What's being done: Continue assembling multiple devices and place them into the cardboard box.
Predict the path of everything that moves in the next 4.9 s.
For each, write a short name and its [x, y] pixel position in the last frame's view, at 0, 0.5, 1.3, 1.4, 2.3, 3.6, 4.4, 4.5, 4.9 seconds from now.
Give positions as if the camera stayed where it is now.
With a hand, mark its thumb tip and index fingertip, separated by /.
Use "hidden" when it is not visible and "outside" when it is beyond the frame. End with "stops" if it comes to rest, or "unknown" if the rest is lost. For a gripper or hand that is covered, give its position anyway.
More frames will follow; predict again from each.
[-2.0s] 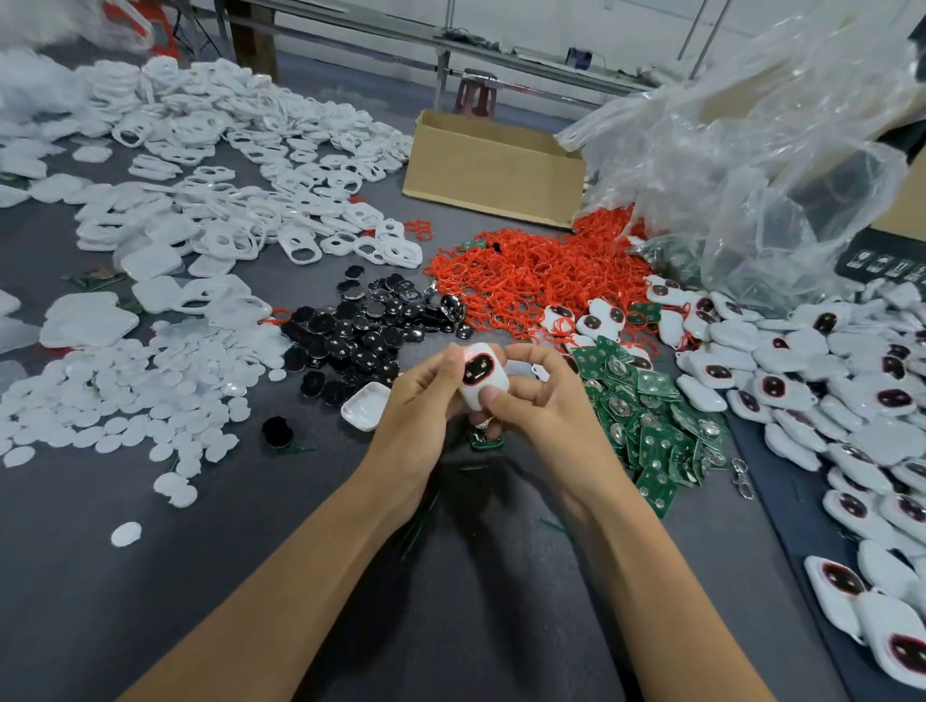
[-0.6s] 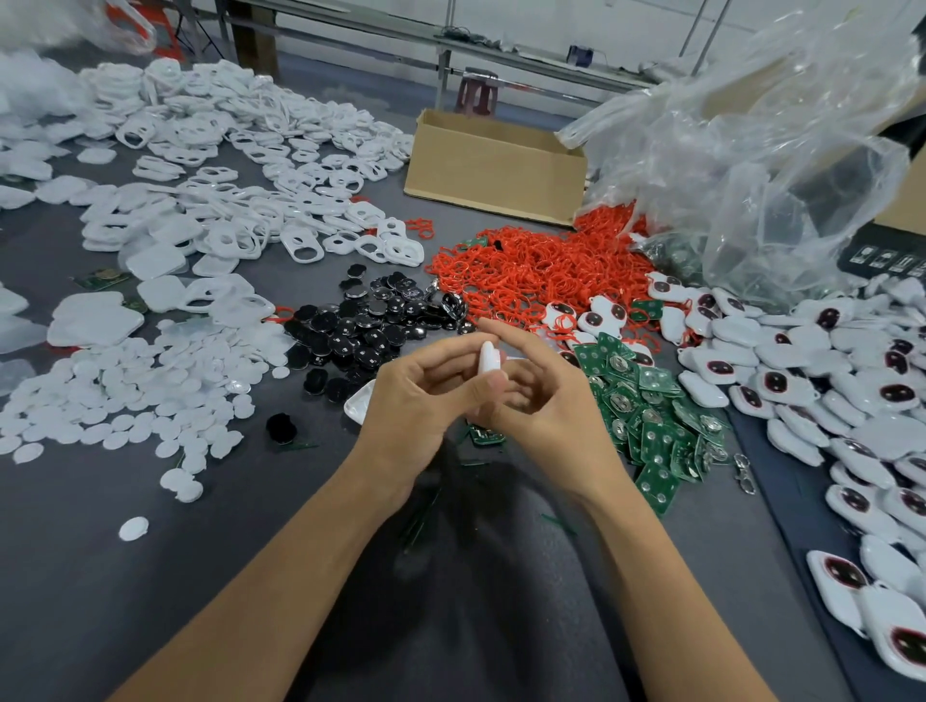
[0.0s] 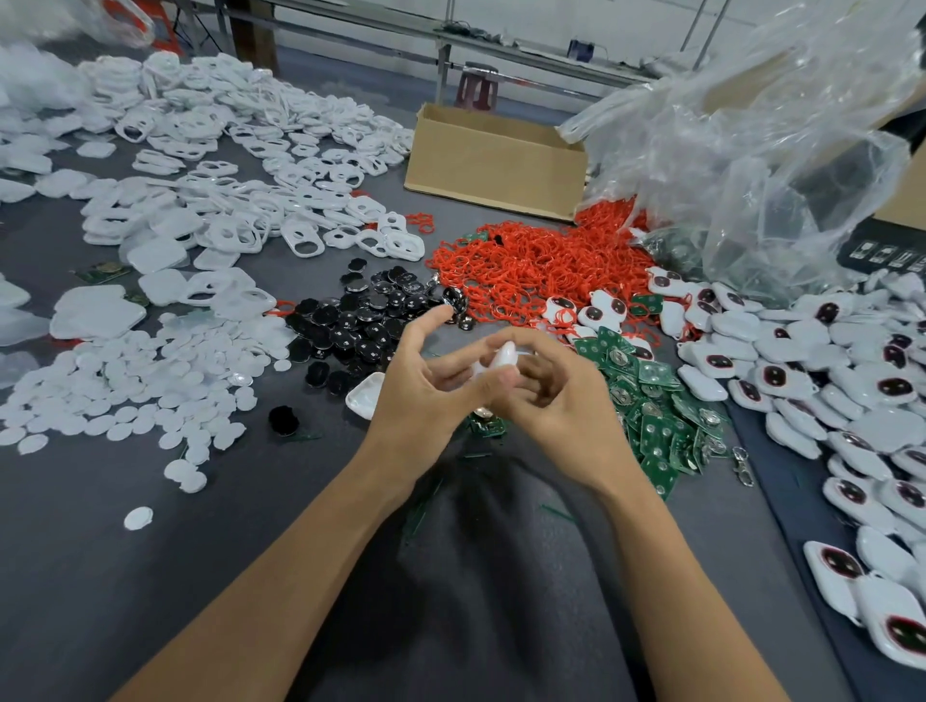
white device with red-rimmed black face: [502, 362] [621, 312] [503, 355] [491, 358] [510, 378] [513, 392] [528, 410] stops
left hand: [515, 375]/[462, 310] [421, 310]/[442, 309] [473, 347]/[486, 346] [473, 353]/[480, 342] [494, 368]/[499, 356] [528, 398]/[514, 379] [450, 351]/[478, 356] [451, 348]/[480, 357] [433, 335]/[470, 355]
right hand: [493, 393]/[485, 348] [614, 313]/[660, 255] [481, 366]/[508, 307] [474, 368]/[479, 330] [499, 391]/[497, 358] [493, 405]/[515, 378] [500, 411]/[520, 396] [503, 405]/[516, 397] [505, 391]/[544, 412]

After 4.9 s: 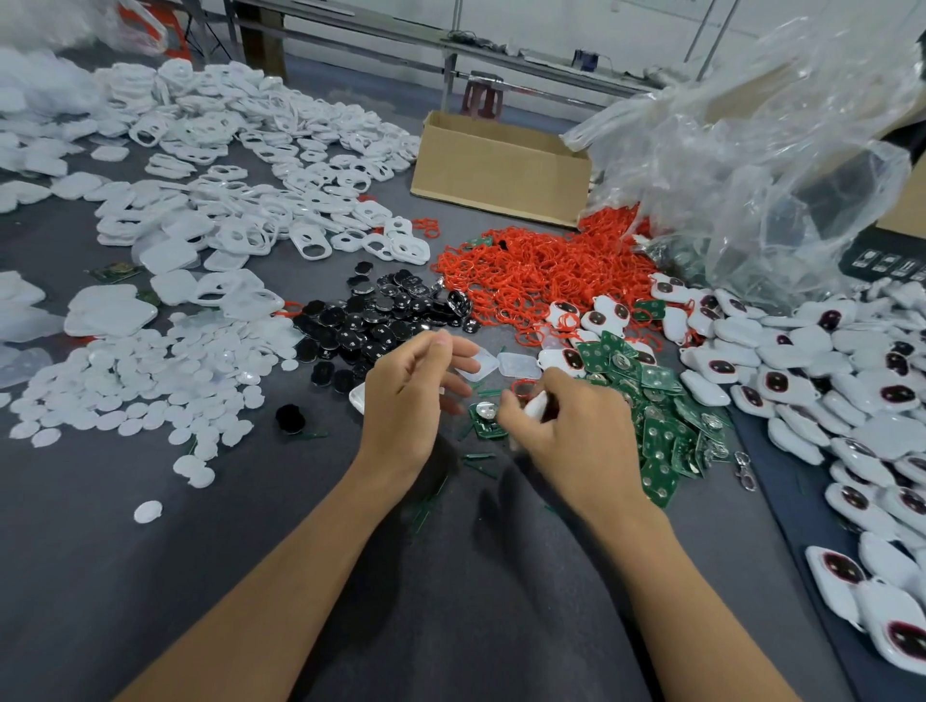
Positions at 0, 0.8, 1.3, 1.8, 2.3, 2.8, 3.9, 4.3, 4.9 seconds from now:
white device with red-rimmed black face: [534, 410] [515, 426] [582, 387] [537, 419] [520, 373] [517, 388] [542, 374] [551, 361] [510, 387]
left hand: [438, 337]/[475, 357] [412, 319]/[455, 351] [414, 318]/[455, 353] [423, 319]/[463, 358] [498, 377]/[505, 355] [503, 387]/[512, 371] [457, 339]/[469, 355] [465, 346]/[476, 352] [448, 336]/[461, 348]
right hand: [508, 392]/[547, 413] [484, 422]/[513, 417] [546, 364]/[586, 378] [484, 428]/[514, 417] [519, 386]/[509, 340] [497, 397]/[511, 365] [519, 394]/[535, 348] [531, 379]/[554, 335] [507, 390]/[513, 340]

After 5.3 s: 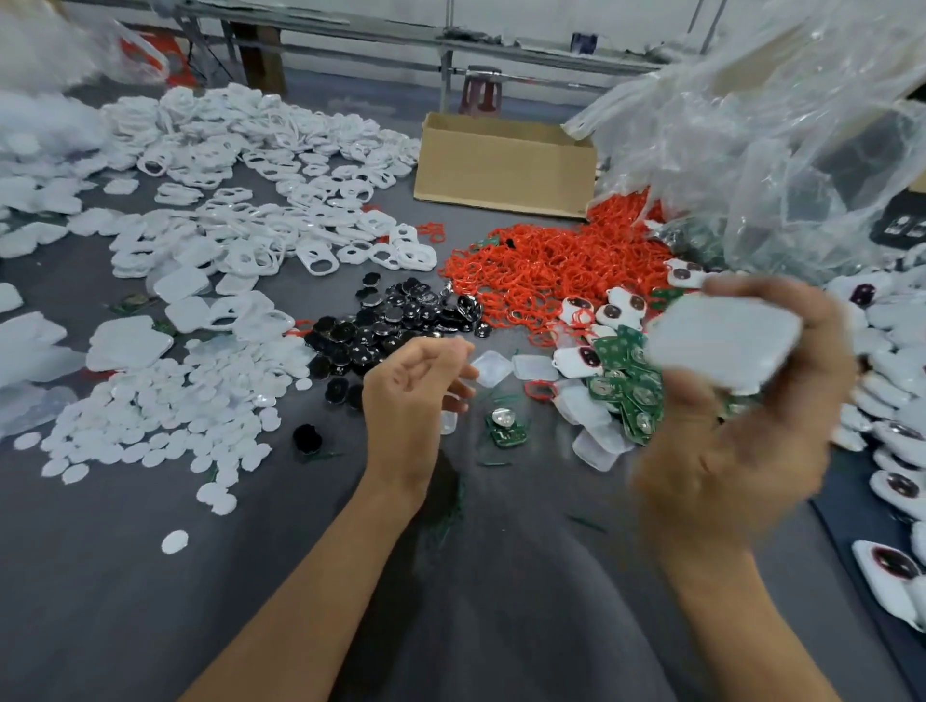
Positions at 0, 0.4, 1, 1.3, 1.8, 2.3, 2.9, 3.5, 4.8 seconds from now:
white device with red-rimmed black face: [722, 340] [530, 369] [522, 384] [523, 385] [529, 385] [536, 382] [530, 379] [514, 361] [512, 373]
left hand: [461, 342]/[477, 354] [506, 380]/[518, 367] [517, 413]/[521, 346] [520, 424]/[518, 349] [521, 420]/[524, 353] [525, 415]/[535, 360] [519, 411]/[523, 355] [513, 379]/[521, 323] [481, 369]/[507, 342]
right hand: [623, 341]/[645, 283] [502, 378]/[519, 352] [515, 402]/[504, 373] [521, 404]/[510, 371] [523, 403]/[512, 370] [531, 402]/[511, 375] [523, 396]/[511, 374] [528, 384]/[528, 342] [542, 384]/[526, 371]

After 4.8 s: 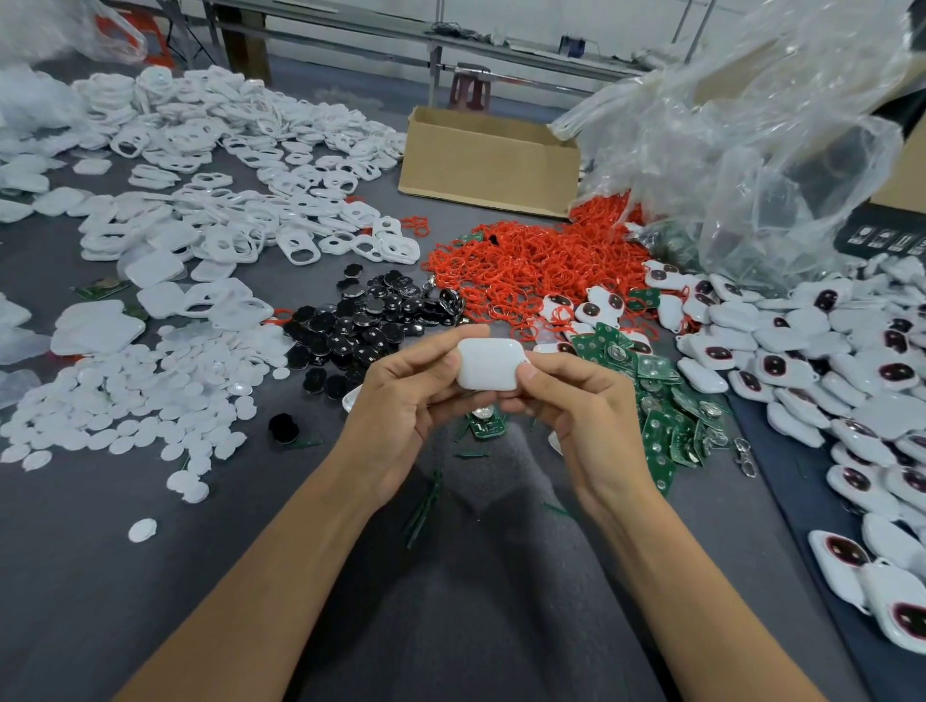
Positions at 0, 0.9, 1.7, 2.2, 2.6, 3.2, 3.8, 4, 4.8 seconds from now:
white device with red-rimmed black face: [491, 363] [468, 370] [479, 377] [468, 377] [474, 372] [485, 373] [504, 372] [513, 375] [545, 418]
left hand: [460, 358]/[486, 333] [481, 390]/[446, 329] [489, 399]/[463, 344] [486, 396]/[471, 329] [470, 367]/[477, 332] [476, 366]/[489, 325] [496, 377]/[519, 338] [498, 386]/[519, 340] [436, 377]/[464, 335]
right hand: [520, 375]/[504, 362] [502, 382]/[481, 362] [513, 385]/[491, 374] [492, 399]/[477, 376] [496, 396]/[476, 351] [479, 392]/[454, 390] [499, 384]/[485, 372] [507, 391]/[495, 378] [543, 392]/[532, 409]

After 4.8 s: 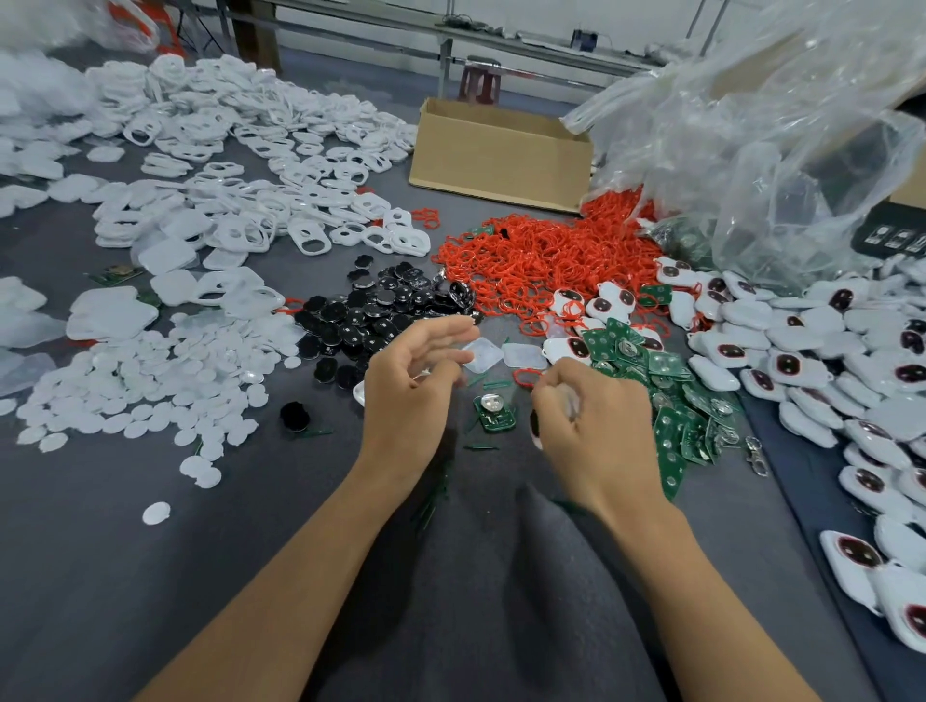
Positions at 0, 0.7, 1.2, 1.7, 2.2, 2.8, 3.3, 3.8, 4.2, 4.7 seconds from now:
white device with red-rimmed black face: [556, 411] [554, 395] [512, 371] [523, 377] [523, 377] [514, 381] [602, 395] [556, 409] [503, 372] [500, 388]
left hand: [446, 368]/[476, 327] [464, 363]/[486, 338] [485, 365]/[504, 344] [496, 371]/[515, 351] [497, 374]/[514, 354] [479, 355]/[491, 373] [421, 319]/[463, 348] [420, 317]/[466, 350] [453, 333]/[479, 352] [464, 340]/[495, 360]
right hand: [554, 385]/[543, 402] [535, 352]/[537, 375] [505, 390]/[488, 366] [517, 396]/[500, 373] [520, 399]/[502, 371] [500, 390]/[499, 347] [609, 339]/[607, 385] [539, 367]/[550, 399] [509, 386]/[495, 360] [507, 403]/[489, 387]

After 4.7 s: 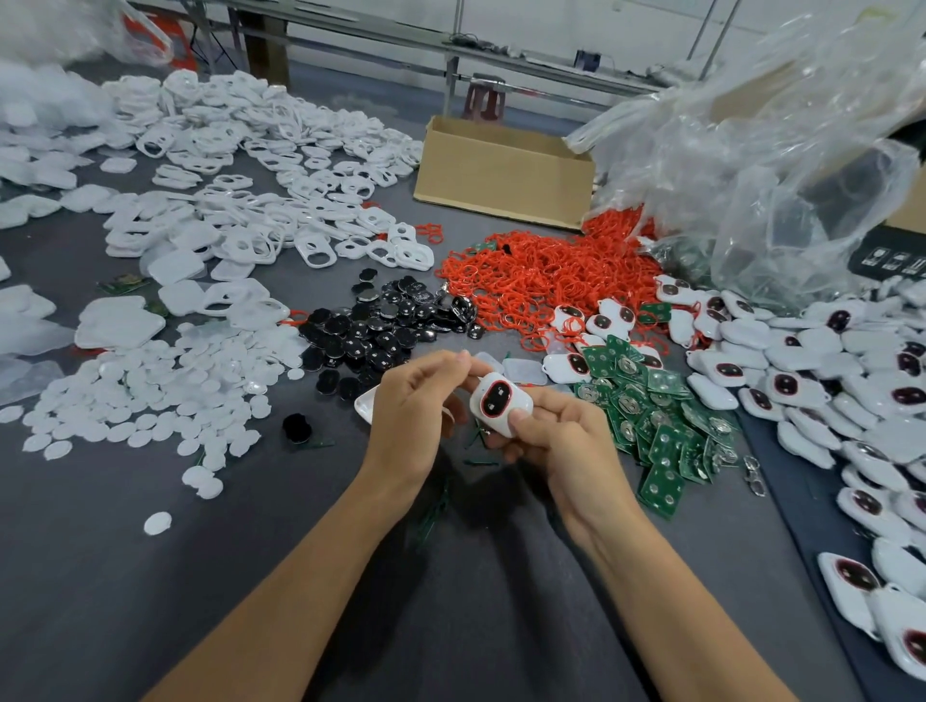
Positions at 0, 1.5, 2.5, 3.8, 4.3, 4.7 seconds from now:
white device with red-rimmed black face: [501, 404] [489, 395] [507, 404] [532, 399] [455, 371] [455, 389]
thin green strip: [480, 463] [480, 463] [480, 463] [480, 463] [477, 459] [488, 431]
left hand: [466, 356]/[496, 376] [492, 366]/[511, 379] [511, 377]/[525, 365] [521, 386]/[527, 387] [455, 333]/[473, 337] [442, 334]/[505, 375]
right hand: [507, 419]/[490, 402] [473, 432]/[497, 354] [511, 408]/[496, 386] [512, 403]/[503, 374] [494, 454]/[475, 448] [526, 394]/[521, 401]

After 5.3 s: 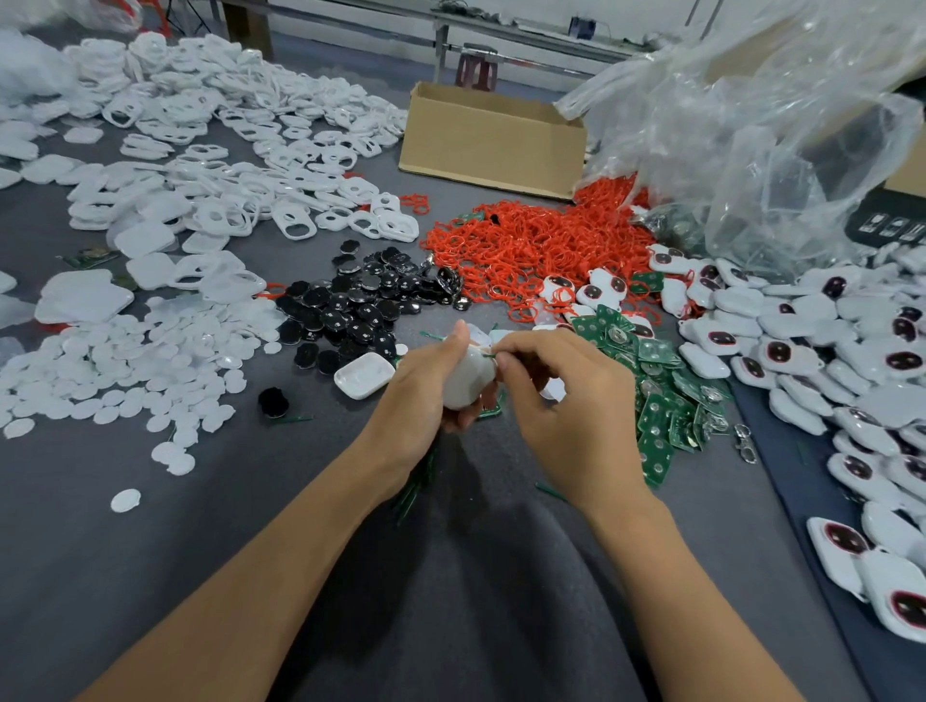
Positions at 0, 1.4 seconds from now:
white device with red-rimmed black face: [469, 372] [459, 394]
thin green strip: [489, 355] [479, 389]
left hand: [464, 317]/[498, 383] [456, 344]/[470, 414]
right hand: [508, 355]/[499, 352] [501, 390]/[484, 391]

